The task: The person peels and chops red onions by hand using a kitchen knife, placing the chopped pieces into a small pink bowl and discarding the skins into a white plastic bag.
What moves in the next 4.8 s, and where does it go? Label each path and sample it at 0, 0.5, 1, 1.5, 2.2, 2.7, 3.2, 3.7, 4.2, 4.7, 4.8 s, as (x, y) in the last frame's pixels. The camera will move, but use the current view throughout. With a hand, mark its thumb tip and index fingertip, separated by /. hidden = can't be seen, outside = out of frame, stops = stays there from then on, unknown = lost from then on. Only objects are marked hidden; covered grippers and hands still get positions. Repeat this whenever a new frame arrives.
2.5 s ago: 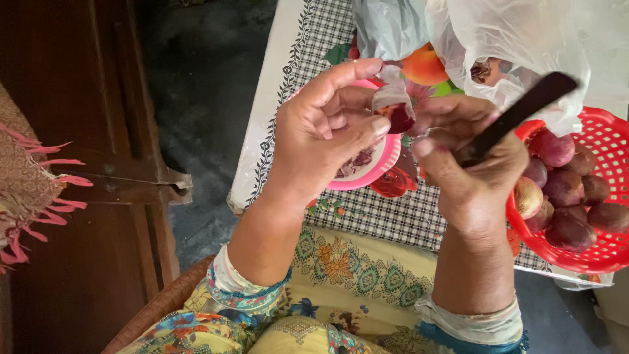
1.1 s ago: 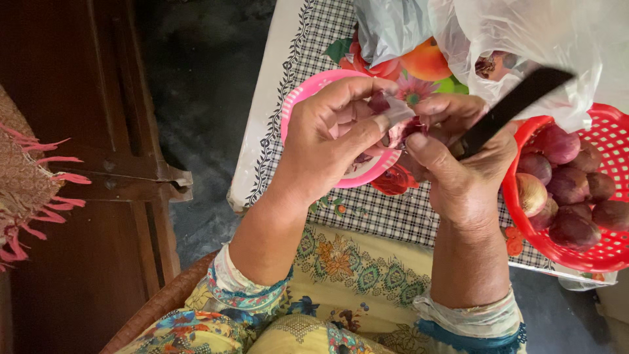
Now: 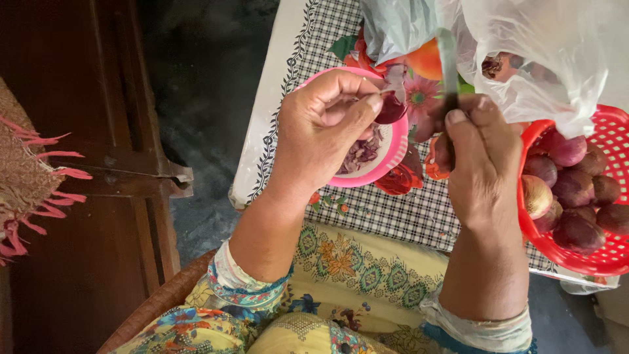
kitchen knife with dark handle: (450, 93) (427, 98) (426, 123) (422, 121) (417, 111) (421, 107) (416, 109) (413, 109) (412, 107) (417, 107) (417, 104)
red onion piece: (389, 107) (397, 100) (395, 128) (399, 126) (400, 121) (402, 113) (396, 109) (407, 122) (404, 123) (406, 120) (405, 115)
left hand: (378, 100)/(380, 92) (387, 100)/(384, 87) (383, 116)/(388, 112) (387, 119)/(387, 120) (392, 127)/(406, 70) (385, 122)/(396, 93) (384, 118)/(389, 91) (393, 137)/(403, 87) (392, 134)/(394, 88) (389, 132)/(391, 90) (393, 124)/(388, 91)
right hand: (456, 111)/(438, 111) (410, 120)/(424, 113) (390, 151)/(429, 140) (392, 141)/(415, 122) (407, 152)/(403, 132) (391, 146)/(402, 125) (392, 138)/(397, 132) (423, 142)/(395, 151) (398, 144)/(407, 137) (431, 136)/(408, 166) (429, 131)/(399, 166)

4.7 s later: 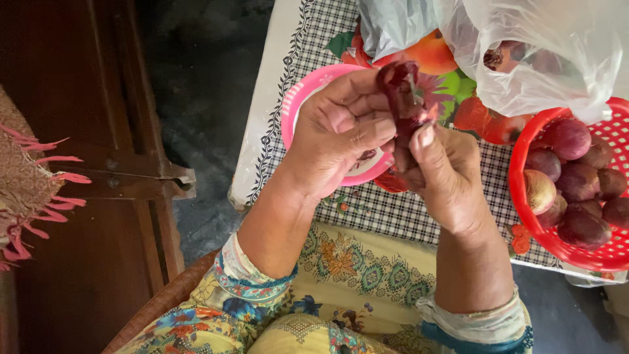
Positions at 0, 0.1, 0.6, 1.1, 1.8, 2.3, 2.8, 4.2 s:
kitchen knife with dark handle: (415, 101) (415, 99) (416, 150) (409, 129) (398, 98) (398, 102) (393, 97) (426, 78)
red onion piece: (403, 116) (402, 110) (393, 109) (394, 119) (374, 117) (372, 129) (376, 128) (350, 116)
left hand: (386, 128)/(387, 85) (389, 120)/(384, 86) (390, 126)/(390, 88) (373, 121)/(382, 92) (375, 124)/(392, 117) (379, 119)/(388, 117) (386, 125)/(396, 122) (388, 114)/(392, 107)
right hand: (429, 132)/(407, 163) (427, 126)/(398, 163) (432, 125)/(407, 163) (441, 140)/(426, 177) (403, 141)/(391, 142) (394, 135)/(392, 131) (405, 126)/(405, 130) (438, 113)/(430, 155)

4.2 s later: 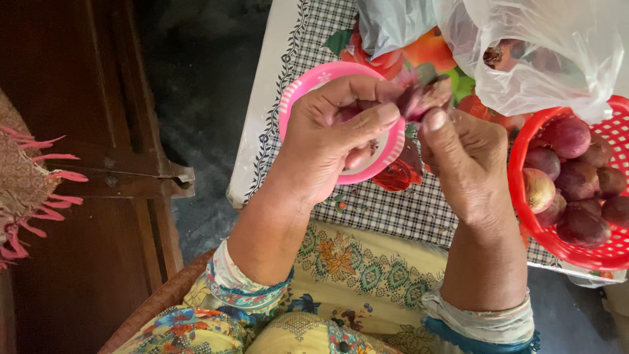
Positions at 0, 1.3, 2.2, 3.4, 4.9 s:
kitchen knife with dark handle: (426, 77) (432, 97) (508, 85) (470, 113) (431, 107)
red onion piece: (350, 115) (344, 119) (338, 147) (316, 123) (403, 124)
red onion skin: (425, 98) (419, 113) (465, 124) (459, 124) hidden
left hand: (387, 113)/(391, 106) (381, 106)/(385, 125) (403, 162)/(399, 146) (364, 113)/(365, 105) (368, 105)/(397, 60)
right hand: (437, 111)/(429, 154) (424, 128)/(423, 121) (463, 126)/(460, 124) (456, 147)/(464, 140) (391, 132)/(407, 114)

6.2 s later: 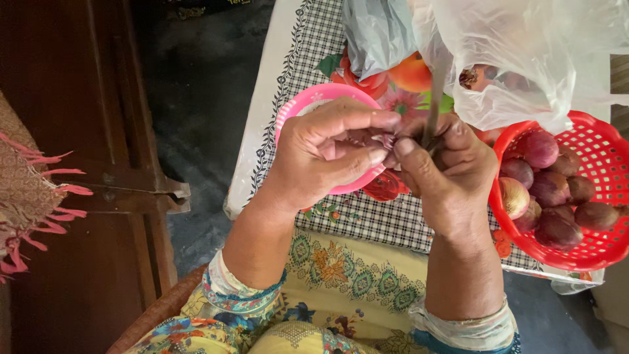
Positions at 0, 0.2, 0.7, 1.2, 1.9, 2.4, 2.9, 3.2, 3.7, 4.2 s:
kitchen knife with dark handle: (433, 110) (419, 120) (387, 143) (379, 151) (377, 160) (459, 131) (403, 116) (377, 113) (365, 103) (372, 97)
red onion piece: (381, 141) (383, 142) (378, 160) (373, 167) (373, 140) (366, 134) (367, 128) (361, 131) (353, 116) (364, 116)
left hand: (379, 157)/(389, 118) (378, 144)/(386, 124) (368, 156)/(381, 149) (366, 164)/(373, 158) (369, 143)/(374, 132) (364, 136)/(373, 110) (362, 133)/(368, 112) (358, 132)/(364, 122) (357, 115)/(361, 107) (357, 120)/(365, 104)
right hand: (405, 141)/(408, 133) (401, 142)/(400, 133) (367, 179)/(396, 133) (360, 185)/(396, 156) (367, 173)/(410, 180) (460, 143)/(495, 151) (394, 146)/(411, 128) (363, 137)/(375, 130) (366, 122)/(380, 140) (367, 123)/(372, 123)

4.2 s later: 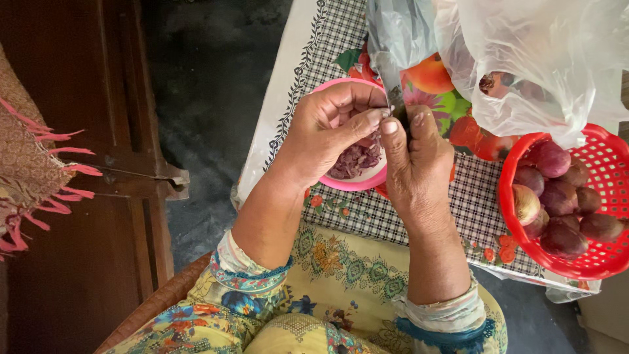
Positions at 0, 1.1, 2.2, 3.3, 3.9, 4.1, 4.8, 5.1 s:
kitchen knife with dark handle: (393, 93) (384, 91) (378, 90) (385, 91) (394, 89) (394, 87) (388, 91) (400, 88)
left hand: (376, 116)/(385, 100) (371, 117)/(376, 104) (367, 115)/(373, 105) (371, 113)/(373, 101) (373, 118)/(378, 102) (374, 117)/(380, 106) (372, 117)/(376, 107) (377, 115)/(383, 104)
right hand: (387, 119)/(390, 120) (382, 119)/(392, 130) (381, 119)/(383, 132) (382, 121)/(389, 138) (383, 122)/(395, 118) (388, 117)/(396, 119) (400, 119)/(388, 139) (396, 117)/(400, 117)

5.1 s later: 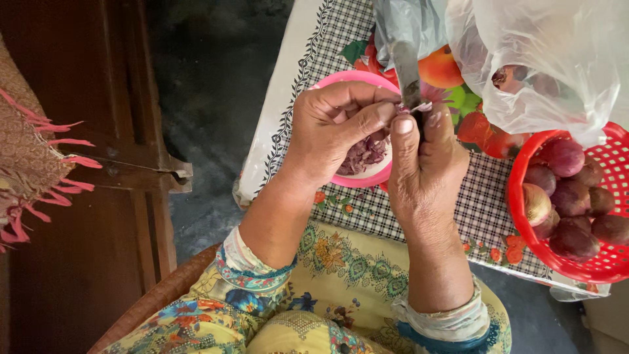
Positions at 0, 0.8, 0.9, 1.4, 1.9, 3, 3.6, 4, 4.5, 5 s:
kitchen knife with dark handle: (409, 84) (389, 85) (382, 90) (358, 92) (425, 99) outside outside outside outside outside
red onion skin: hidden hidden hidden hidden (417, 166) hidden (415, 189) (554, 176) (529, 79) (545, 46)
white plastic bag: (534, 64) (534, 64) (534, 64) (534, 64) (534, 64) (534, 64) (534, 64) (534, 64) (531, 28) (525, 30)
left hand: (384, 111)/(390, 100) (380, 112)/(382, 104) (375, 108)/(377, 96) (385, 107)/(377, 92) (366, 112)/(356, 104) (452, 216)/(455, 146) (409, 194)/(429, 185) (566, 182)/(588, 180) (527, 82)/(538, 65) (581, 67)/(545, 9)
right hand: (404, 114)/(408, 114) (401, 116)/(386, 133) (391, 116)/(396, 122) (388, 121)/(395, 112) (410, 128)/(421, 122) outside outside outside outside outside

